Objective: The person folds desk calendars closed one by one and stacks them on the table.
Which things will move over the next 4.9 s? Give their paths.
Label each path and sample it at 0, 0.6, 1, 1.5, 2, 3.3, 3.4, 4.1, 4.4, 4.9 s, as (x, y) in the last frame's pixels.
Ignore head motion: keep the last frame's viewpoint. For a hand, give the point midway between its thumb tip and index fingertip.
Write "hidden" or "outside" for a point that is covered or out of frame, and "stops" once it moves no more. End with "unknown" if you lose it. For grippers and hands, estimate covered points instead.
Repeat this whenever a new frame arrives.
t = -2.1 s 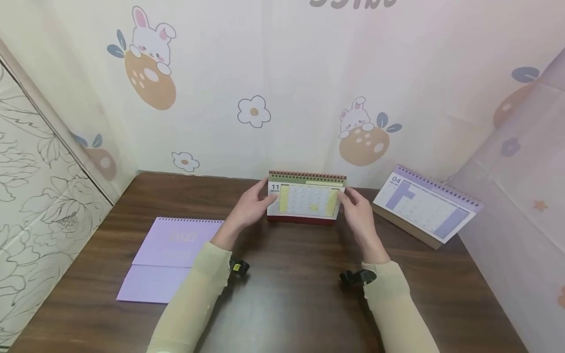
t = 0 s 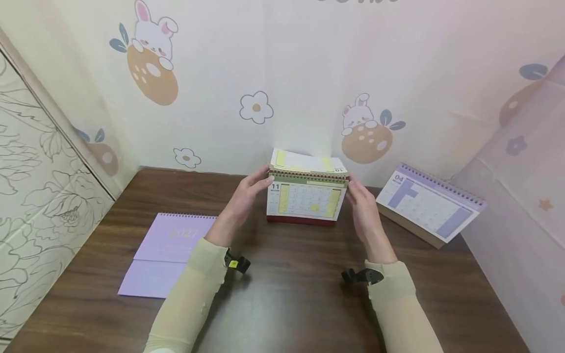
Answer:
left hand: (280, 170) (278, 169) (276, 170) (276, 171) (277, 172) (278, 176) (278, 177) (278, 181) (278, 182) (279, 186)
right hand: (358, 176) (361, 176) (361, 177) (361, 179) (361, 182) (360, 185) (360, 185) (358, 190) stops

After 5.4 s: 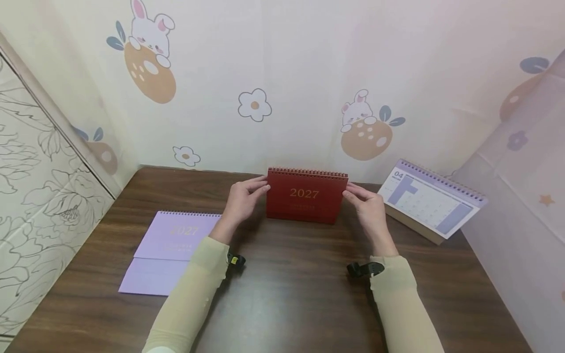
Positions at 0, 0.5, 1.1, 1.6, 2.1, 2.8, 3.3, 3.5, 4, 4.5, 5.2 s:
red desk calendar: (305, 196) (304, 196) (301, 199) (298, 210) (297, 224) (294, 246) (295, 247) (295, 246) (296, 245) (296, 247) (292, 255)
left hand: (277, 184) (277, 185) (274, 187) (269, 197) (263, 213) (260, 238) (259, 254) (259, 254) (258, 251) (258, 251) (261, 239)
right hand: (353, 189) (351, 189) (349, 193) (350, 204) (351, 217) (350, 242) (345, 259) (345, 261) (347, 260) (349, 262) (342, 256)

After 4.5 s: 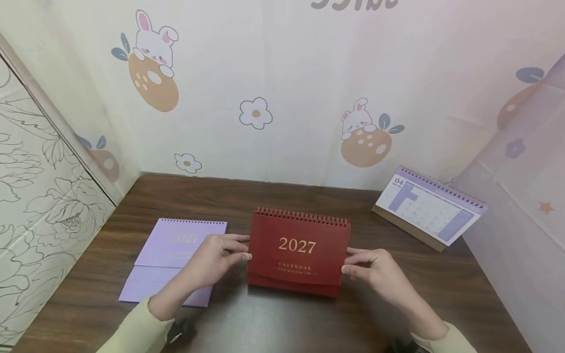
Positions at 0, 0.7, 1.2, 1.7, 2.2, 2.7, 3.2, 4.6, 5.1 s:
red desk calendar: (297, 254) (293, 262) (293, 264) stops
left hand: (259, 258) (261, 246) (268, 253) (267, 255) (274, 261) (278, 281) (280, 287) (288, 281) (266, 258)
right hand: (350, 269) (343, 262) (337, 263) (337, 266) (340, 265) (333, 265) (319, 293) (318, 283) (337, 261)

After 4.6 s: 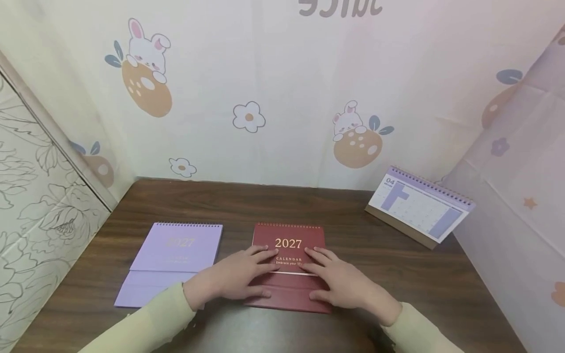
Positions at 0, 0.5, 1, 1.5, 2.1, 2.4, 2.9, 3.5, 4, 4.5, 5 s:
red desk calendar: (288, 267) (288, 267) (287, 268) (288, 268) (290, 268) (287, 268) (281, 264) (254, 261) (224, 259) (203, 261) (190, 260)
left hand: (283, 282) (261, 260) (261, 262) (263, 261) (262, 262) (259, 263) (255, 249) (227, 244) (201, 241) (180, 241) (167, 240)
right hand: (313, 283) (331, 260) (333, 269) (334, 268) (337, 270) (331, 267) (327, 252) (300, 256) (269, 253) (243, 256) (231, 254)

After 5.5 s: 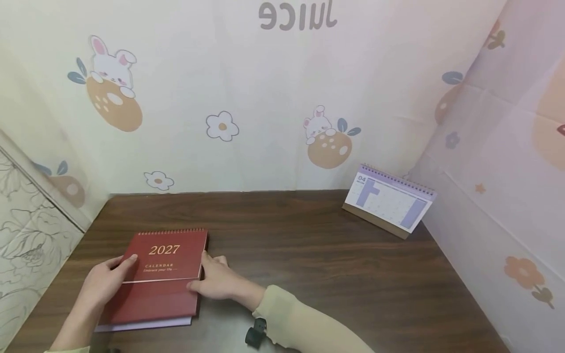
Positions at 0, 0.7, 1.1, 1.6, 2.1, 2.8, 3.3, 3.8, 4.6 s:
right hand: (200, 268) (200, 270) (201, 267) (210, 264) (248, 247) (334, 231) (386, 223) (432, 219) (435, 200)

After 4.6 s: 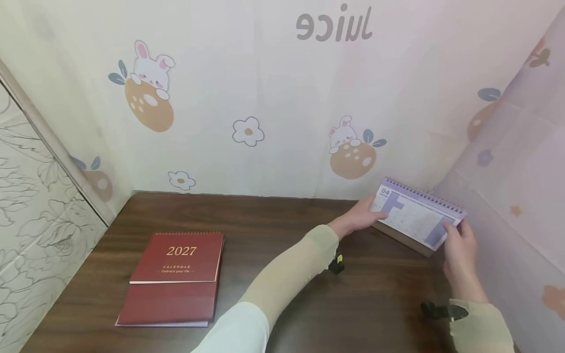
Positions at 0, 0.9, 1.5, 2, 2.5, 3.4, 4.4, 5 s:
white desk calendar with purple pages: (415, 217) (413, 220) (411, 225) (412, 223) (412, 223) (413, 222) (414, 223) (411, 231)
left hand: (400, 205) (404, 194) (395, 190) (397, 187) (400, 185) (395, 185) (388, 185) (387, 195)
right hand: (464, 217) (467, 222) (471, 221) (476, 218) (482, 213) (479, 215) (479, 223) (471, 229)

